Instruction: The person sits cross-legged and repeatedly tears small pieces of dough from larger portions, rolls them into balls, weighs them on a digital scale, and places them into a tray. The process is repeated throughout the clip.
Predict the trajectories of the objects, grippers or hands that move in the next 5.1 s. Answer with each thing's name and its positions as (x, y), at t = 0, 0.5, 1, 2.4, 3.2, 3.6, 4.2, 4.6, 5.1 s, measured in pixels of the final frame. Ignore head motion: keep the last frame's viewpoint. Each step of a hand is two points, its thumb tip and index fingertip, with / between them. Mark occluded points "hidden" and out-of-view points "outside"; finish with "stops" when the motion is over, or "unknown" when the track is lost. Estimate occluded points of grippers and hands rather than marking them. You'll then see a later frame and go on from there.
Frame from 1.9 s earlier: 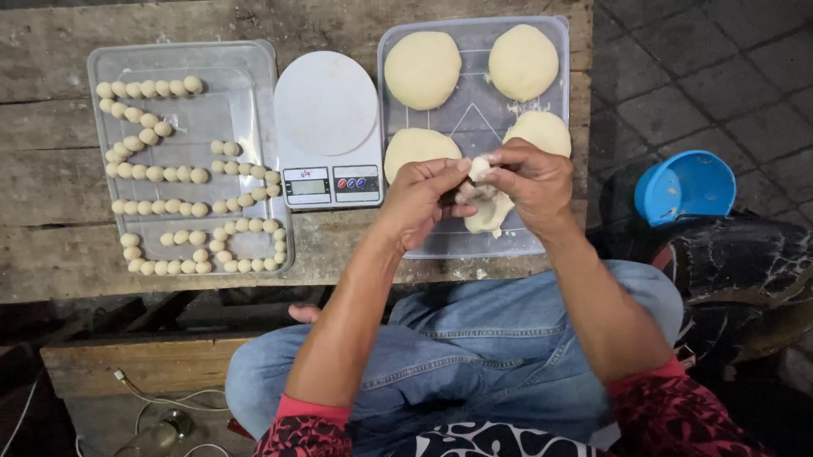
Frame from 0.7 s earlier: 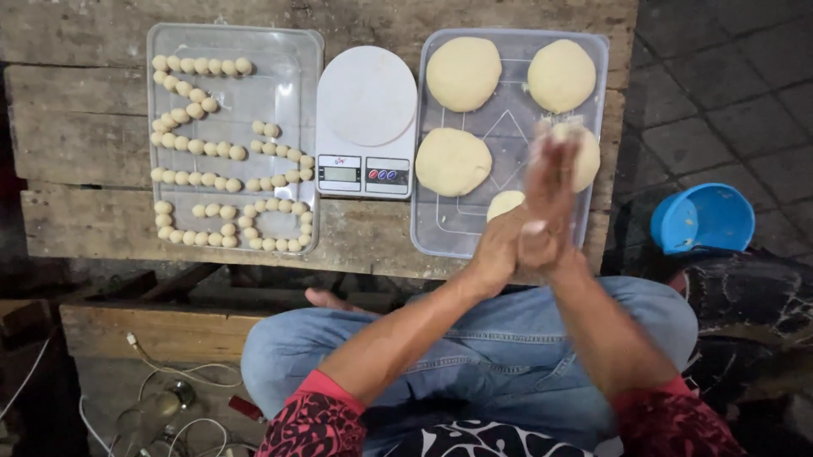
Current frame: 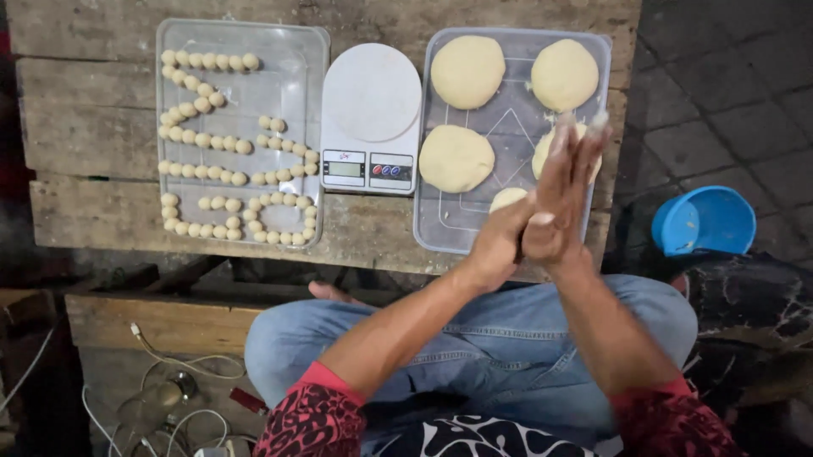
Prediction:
left hand: (527, 221)/(547, 209) (529, 226)/(534, 227) (269, 116)/(268, 100) (299, 138)/(297, 136) (250, 149)/(280, 127) (278, 128)/(268, 116) (478, 230)/(475, 224) (493, 246)/(506, 233) (490, 243)/(506, 232)
right hand: (515, 206)/(527, 154) (533, 283)/(573, 210) (430, 337)/(428, 309) (440, 334)/(435, 313) (439, 333)/(435, 315) (438, 331)/(434, 315) (499, 236)/(527, 232) (514, 237)/(526, 229) (511, 244)/(522, 226)

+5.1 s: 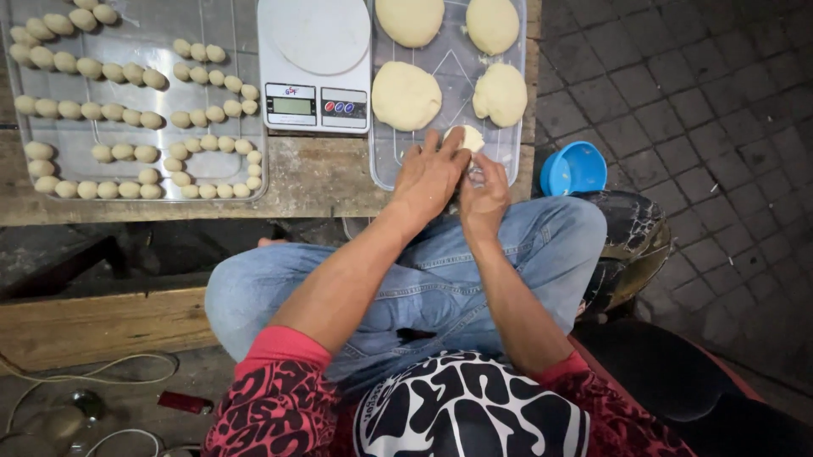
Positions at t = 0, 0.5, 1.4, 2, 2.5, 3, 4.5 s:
small dough ball: hidden hidden hidden hidden (495, 177) (486, 157) (482, 108)
left hand: (452, 172)/(464, 161) (451, 175)/(469, 159) (467, 174)/(477, 162) (470, 176)/(474, 165) (476, 187)/(486, 144) outside/(783, 394) (620, 239)/(554, 207)
right hand: (465, 176)/(476, 156) (468, 171)/(475, 161) (467, 174)/(473, 168) (465, 182)/(472, 177) (490, 180)/(501, 172) (500, 158)/(501, 156) (535, 111)/(502, 84)

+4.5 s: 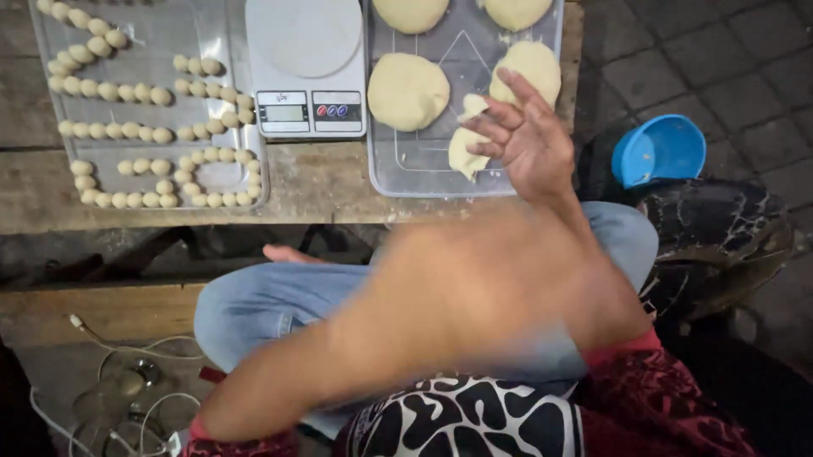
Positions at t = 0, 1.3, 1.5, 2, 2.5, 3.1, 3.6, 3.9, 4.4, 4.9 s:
small dough ball: (474, 107) (310, 49) (315, 49) (315, 49) (315, 49) (329, 44) (403, 51) (484, 106) (491, 112) (482, 112)
ragged dough lump: (467, 151) (467, 151) (467, 151) (471, 141) (474, 130) (470, 151) stops
left hand: (594, 308)/(527, 248) (298, 57)/(282, 9) (394, 95)/(415, 56) (470, 161)/(477, 136) (487, 139)/(481, 107) (329, 49)/(323, 39) (398, 58)/(391, 44) (481, 110)/(472, 92) (490, 119)/(489, 95) (485, 118)/(480, 91)
right hand: (535, 112)/(505, 74) (497, 138)/(503, 121) (488, 160)/(499, 128) (493, 144)/(501, 126) (563, 106)/(558, 69) (533, 109)/(521, 83) (482, 127)/(489, 99) (489, 118)/(494, 99) (501, 120)/(498, 117) (489, 126)/(492, 113)

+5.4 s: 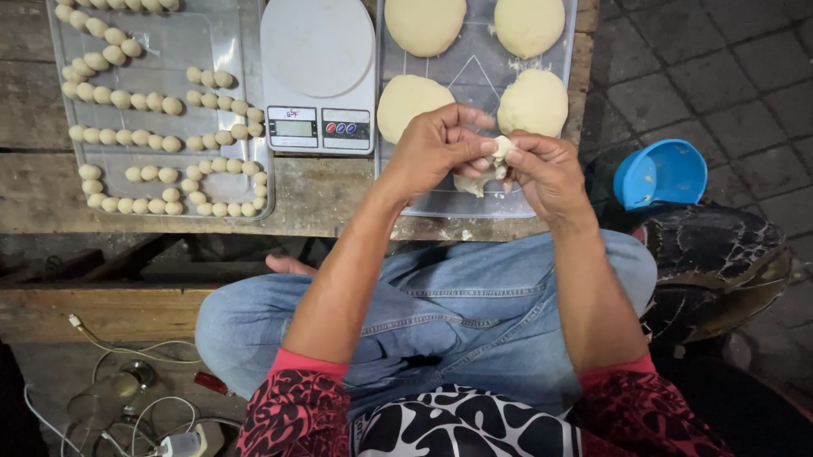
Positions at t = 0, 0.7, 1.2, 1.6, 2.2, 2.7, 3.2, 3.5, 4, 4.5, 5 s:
small dough ball: (503, 149) (497, 139) (496, 141) (493, 131) (456, 267) (420, 398) outside hidden hidden hidden hidden
left hand: (496, 147)/(495, 125) (504, 144)/(496, 141) (492, 142)/(490, 121) (499, 137)/(496, 156) (464, 306)/(476, 294) (410, 439)/(431, 418) (385, 412)/(425, 407) (388, 386)/(420, 359) (409, 360)/(405, 325) (437, 359)/(431, 334) (362, 352)/(367, 302)
right hand: (506, 154)/(506, 148) (494, 146)/(505, 133) (503, 146)/(509, 138) (493, 150)/(505, 141) (464, 354)/(465, 313) outside outside outside outside/(325, 428) (411, 427)/(404, 359) (364, 422)/(341, 336)

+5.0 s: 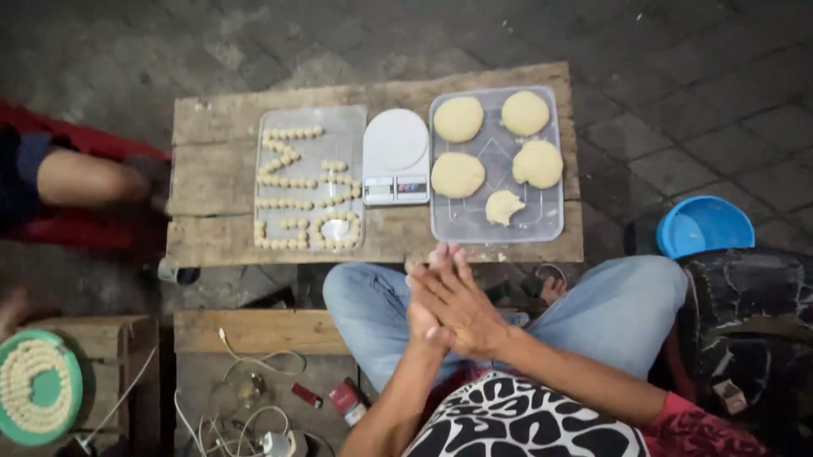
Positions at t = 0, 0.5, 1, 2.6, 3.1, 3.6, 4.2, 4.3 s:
left hand: (424, 295)/(427, 267) (428, 276)/(426, 268) (337, 182)/(328, 170) (263, 231)/(239, 230) (243, 219)/(253, 203) (253, 202)/(259, 209) (243, 188)/(226, 186) (254, 188)/(227, 184)
right hand: (425, 327)/(411, 272) (528, 256)/(528, 218) (637, 256)/(654, 241) (642, 248)/(656, 237) (636, 245)/(652, 235) (630, 239)/(645, 231) (623, 240)/(634, 227) (618, 242)/(628, 226)

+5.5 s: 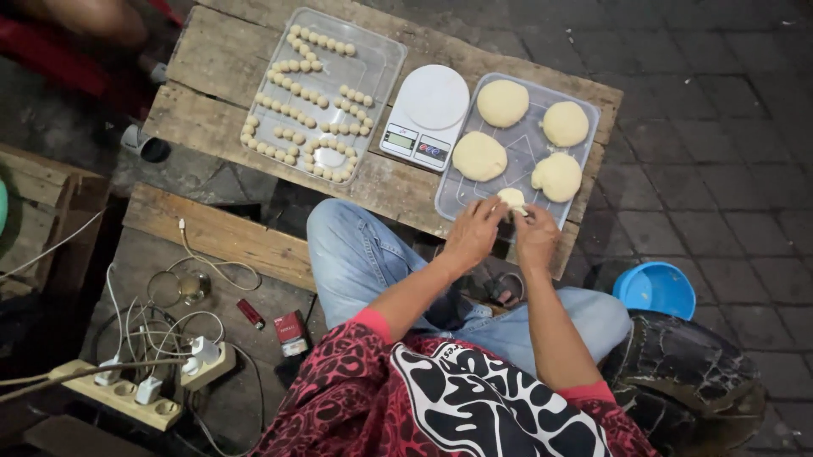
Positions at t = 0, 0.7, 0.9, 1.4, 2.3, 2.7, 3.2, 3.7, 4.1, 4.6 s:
small torn dough piece: hidden (517, 241) (521, 242) (471, 179) (441, 107) (441, 107) (441, 107) (441, 107) (461, 165) (490, 251)
left hand: (496, 226)/(505, 206) (499, 232)/(523, 205) (511, 250)/(520, 219) (468, 184)/(468, 179) (495, 227)/(513, 208) (489, 233)/(512, 212) (496, 246)/(501, 225) (467, 160)/(467, 160) (438, 107)/(439, 108) (489, 250)/(490, 239)
right hand: (518, 211)/(528, 204) (516, 241)/(524, 235) (526, 245)/(525, 237) (535, 235)/(540, 221) (512, 217)/(520, 211) (502, 233)/(508, 228) (510, 243)/(507, 239) (525, 242)/(516, 235) (532, 254)/(527, 248) (492, 255)/(501, 243)

